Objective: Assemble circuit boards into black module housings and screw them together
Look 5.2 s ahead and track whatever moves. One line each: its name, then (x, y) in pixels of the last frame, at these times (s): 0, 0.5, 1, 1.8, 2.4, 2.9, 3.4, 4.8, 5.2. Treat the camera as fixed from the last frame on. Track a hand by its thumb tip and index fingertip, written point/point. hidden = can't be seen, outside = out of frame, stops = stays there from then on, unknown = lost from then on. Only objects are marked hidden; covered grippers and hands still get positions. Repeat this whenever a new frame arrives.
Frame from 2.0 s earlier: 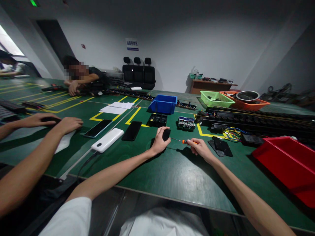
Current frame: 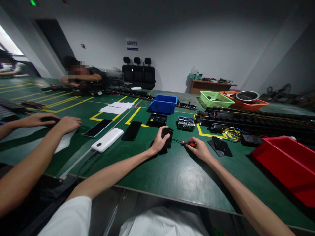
black module housing: (168, 138) (171, 141) (175, 142) (176, 143) stops
left hand: (169, 135)/(168, 128) (172, 138)/(172, 130) (177, 150)/(180, 135) (178, 151)/(179, 135) (179, 150)/(179, 138) stops
right hand: (188, 145)/(189, 144) (187, 146)/(188, 143) (184, 146)/(179, 139) (181, 151)/(185, 142) (182, 149)/(186, 143) (182, 149)/(185, 146) (182, 148)/(186, 147) (181, 150)/(182, 148) (182, 150)/(185, 150)

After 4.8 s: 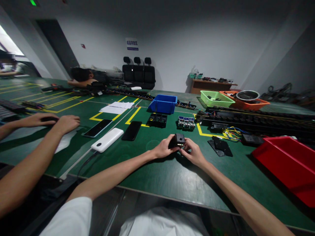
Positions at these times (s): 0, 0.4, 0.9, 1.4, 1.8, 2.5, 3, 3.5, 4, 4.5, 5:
black module housing: (178, 141) (178, 141) (178, 142) (178, 142) (178, 142) (177, 139) (176, 139) (176, 141) (177, 147) (177, 151) (177, 151)
left hand: (180, 149)/(179, 137) (180, 150)/(179, 138) (179, 150)/(179, 139) (179, 151)/(179, 138) (179, 150)/(179, 138) (179, 150)/(178, 135) (179, 151)/(178, 135) (178, 147)/(177, 136) (178, 145)/(178, 137) (177, 147)/(177, 142) (178, 147)/(176, 143)
right hand: (181, 150)/(182, 148) (182, 149)/(185, 150) (184, 149)/(185, 148) (184, 149)/(185, 148) (183, 149)/(185, 147) (180, 150)/(181, 147) (181, 150)/(181, 145) (180, 150)/(182, 141) (182, 148)/(183, 138) (182, 148)/(181, 141) (182, 147)/(180, 142)

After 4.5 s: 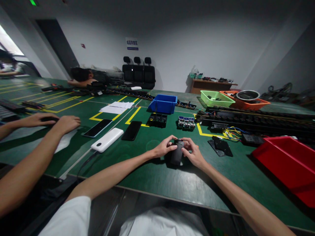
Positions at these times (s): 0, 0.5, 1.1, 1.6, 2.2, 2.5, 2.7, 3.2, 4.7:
black module housing: (177, 151) (177, 152) (178, 151) (178, 151) (177, 149) (171, 142) (169, 139) (168, 140) (167, 137)
orange and black screwdriver: hidden hidden hidden hidden hidden (186, 143) (186, 140) (186, 130) (189, 140)
left hand: (177, 147)/(177, 142) (178, 147)/(176, 143) (178, 146)/(176, 143) (179, 150)/(178, 142) (178, 147)/(177, 141) (172, 136)/(173, 137) (170, 133)/(172, 136) (170, 131)/(173, 136) (165, 129)/(167, 127)
right hand: (182, 148)/(181, 141) (182, 147)/(180, 142) (181, 149)/(180, 142) (181, 148)/(181, 141) (184, 145)/(182, 139) (186, 143)/(185, 139) (187, 143)/(186, 141) (192, 142)/(191, 135) (190, 142)/(188, 139)

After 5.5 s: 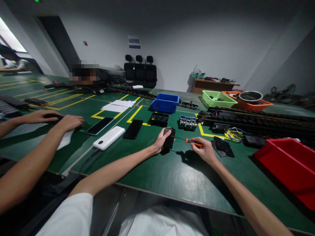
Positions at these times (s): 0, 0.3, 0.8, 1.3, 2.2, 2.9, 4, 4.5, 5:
left hand: (171, 130)/(171, 129) (172, 131)/(171, 128) (176, 142)/(172, 128) stops

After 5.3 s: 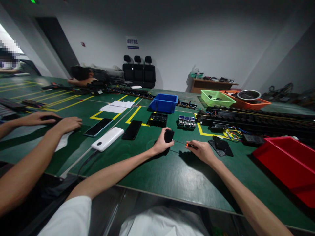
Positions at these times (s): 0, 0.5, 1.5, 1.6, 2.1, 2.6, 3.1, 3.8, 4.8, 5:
black module housing: (169, 136) (169, 137) (168, 139) (169, 139) (170, 138) (175, 138) (179, 143) (169, 137) stops
left hand: (174, 142)/(171, 131) (175, 142)/(172, 131) (170, 133)/(169, 130) (169, 132)/(169, 130) (170, 133)/(168, 130) (174, 136)/(170, 134) (173, 135)/(179, 137) (174, 138)/(172, 128) (175, 140)/(172, 129) (175, 141)/(172, 131)
right hand: (187, 148)/(187, 147) (188, 147)/(188, 148) (187, 146)/(187, 144) (187, 146)/(187, 144) (187, 144)/(187, 141) (184, 147)/(186, 140) (186, 146)/(185, 138) (189, 144)/(188, 139) (189, 146)/(186, 140) (189, 146)/(186, 141)

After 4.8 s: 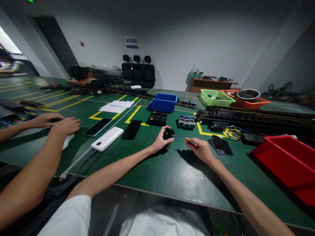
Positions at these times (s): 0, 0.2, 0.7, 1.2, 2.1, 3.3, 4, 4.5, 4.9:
right hand: (188, 145)/(185, 140) (189, 145)/(185, 140) (189, 145)/(186, 143) (188, 144)/(186, 144) (188, 145)/(188, 145) (187, 145)/(188, 147) (187, 146)/(188, 145) (190, 140)/(189, 142) (194, 136)/(190, 139)

